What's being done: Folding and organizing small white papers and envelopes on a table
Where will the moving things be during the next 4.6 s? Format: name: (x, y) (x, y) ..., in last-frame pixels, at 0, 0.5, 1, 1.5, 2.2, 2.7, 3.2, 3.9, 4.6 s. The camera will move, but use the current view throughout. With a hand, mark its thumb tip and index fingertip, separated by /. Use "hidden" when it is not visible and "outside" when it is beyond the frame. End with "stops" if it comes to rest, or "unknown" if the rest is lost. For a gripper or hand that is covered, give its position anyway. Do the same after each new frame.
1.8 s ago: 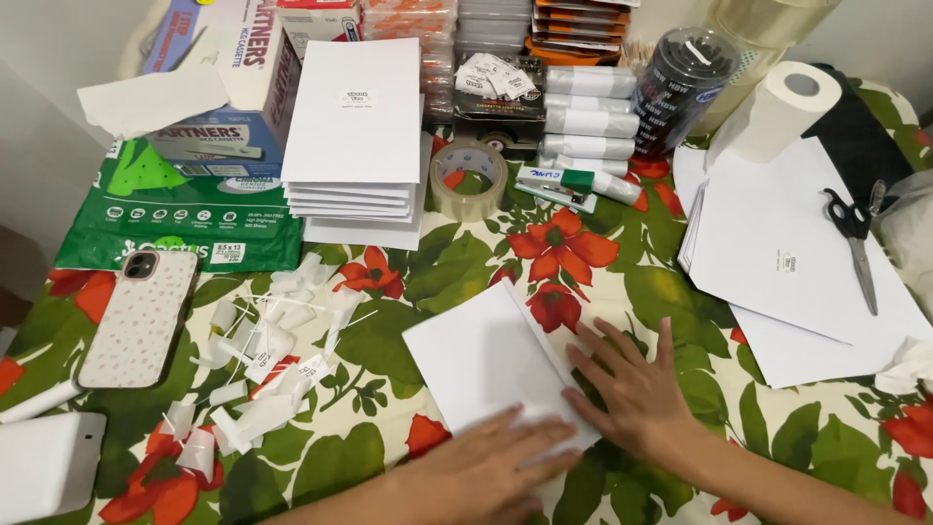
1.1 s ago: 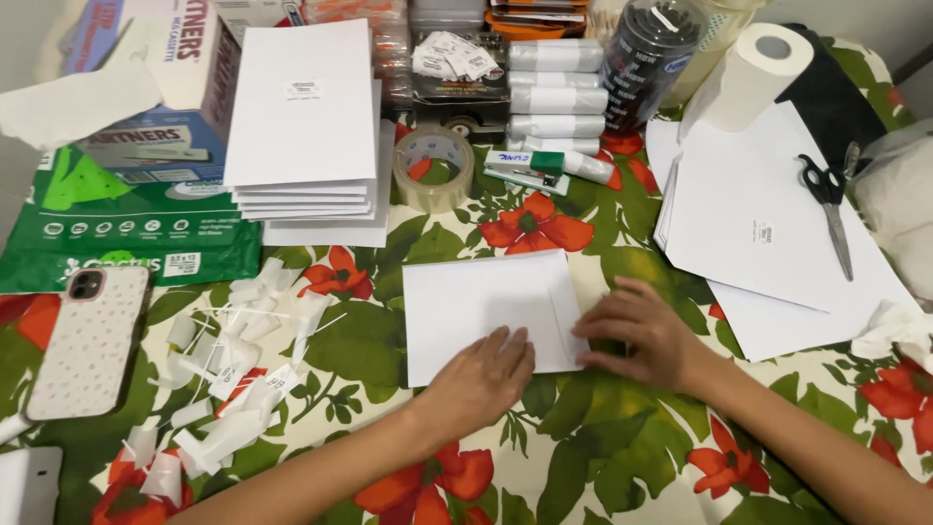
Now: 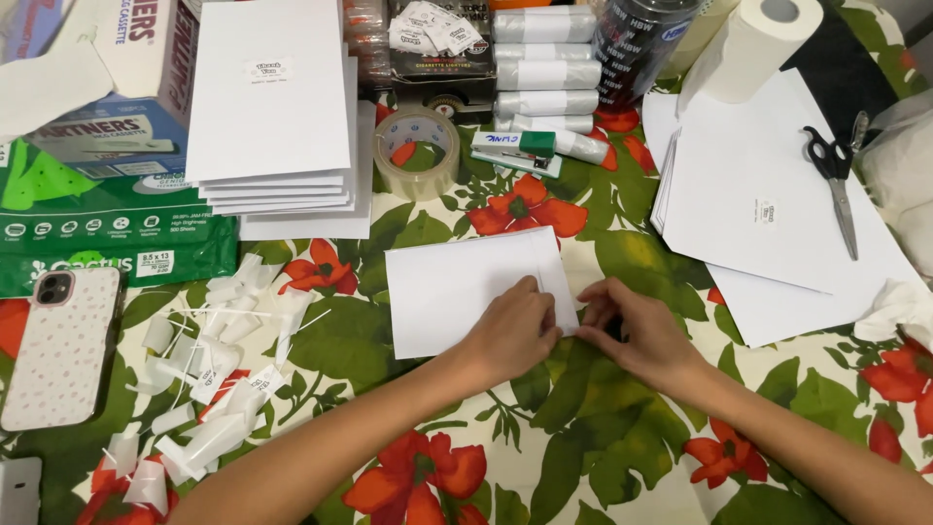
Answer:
white folded paper envelope: (478, 292) (470, 285) (473, 285) (472, 283) (476, 286) (475, 286) (496, 279) (498, 278) (498, 293)
left hand: (552, 329)/(544, 331) (547, 317)/(536, 323) (518, 322)/(486, 322) (488, 340)/(453, 337) (469, 341)/(430, 333) (468, 342)/(425, 337) (491, 334)/(448, 337) (477, 317)/(452, 278) (464, 393)/(452, 319)
right hand: (582, 334)/(582, 303) (574, 369)/(554, 327) (575, 359)/(538, 330) (570, 353)/(525, 327) (562, 364)/(500, 332) (603, 373)/(560, 320) (549, 366)/(517, 322) (548, 369)/(516, 323) (543, 344)/(535, 325)

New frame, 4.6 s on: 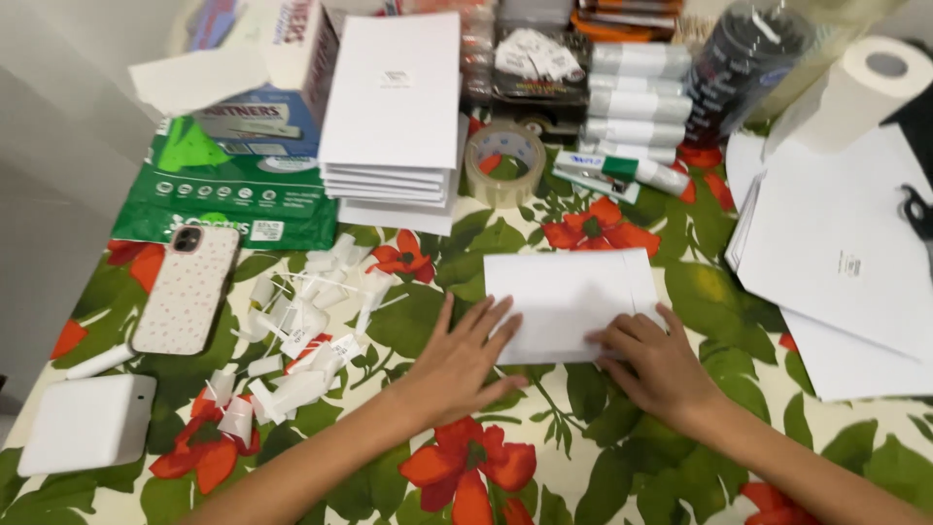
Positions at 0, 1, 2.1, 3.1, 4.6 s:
white folded paper envelope: (570, 305) (459, 101) (396, 86) stops
white paper sheet: (837, 241) (837, 241) (837, 241) (837, 241) (614, 336)
left hand: (527, 392)/(521, 323) (370, 141)/(372, 111) (331, 95)/(315, 82) (579, 272)/(602, 225) (536, 403)/(549, 334)
right hand: (602, 364)/(597, 344) (514, 120)/(520, 105) (451, 102)/(460, 71) (746, 296)/(763, 236) (561, 254)/(548, 250)

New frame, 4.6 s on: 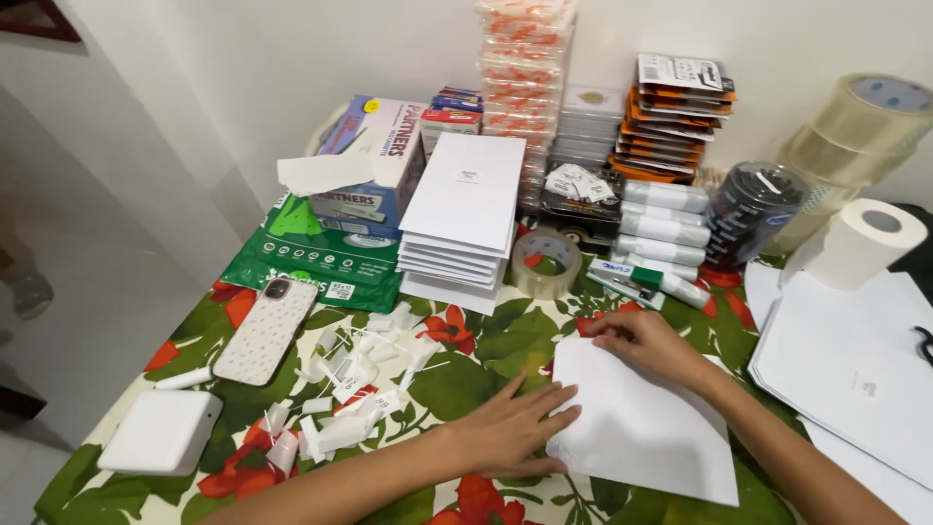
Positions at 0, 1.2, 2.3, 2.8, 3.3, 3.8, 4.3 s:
white paper sheet: (641, 420) (627, 362) (625, 360) (620, 357) stops
left hand: (566, 471)/(580, 409) (544, 451)/(558, 422) (542, 466)/(566, 417) (545, 478)/(570, 425) (553, 477)/(568, 424) (569, 496)/(584, 423) (569, 496)/(587, 424)
right hand: (595, 338)/(583, 334) (585, 426)/(583, 420) (569, 429)/(586, 421) (594, 422)/(610, 418) (588, 420)/(625, 412) (614, 416)/(648, 414) (656, 406)/(698, 393)

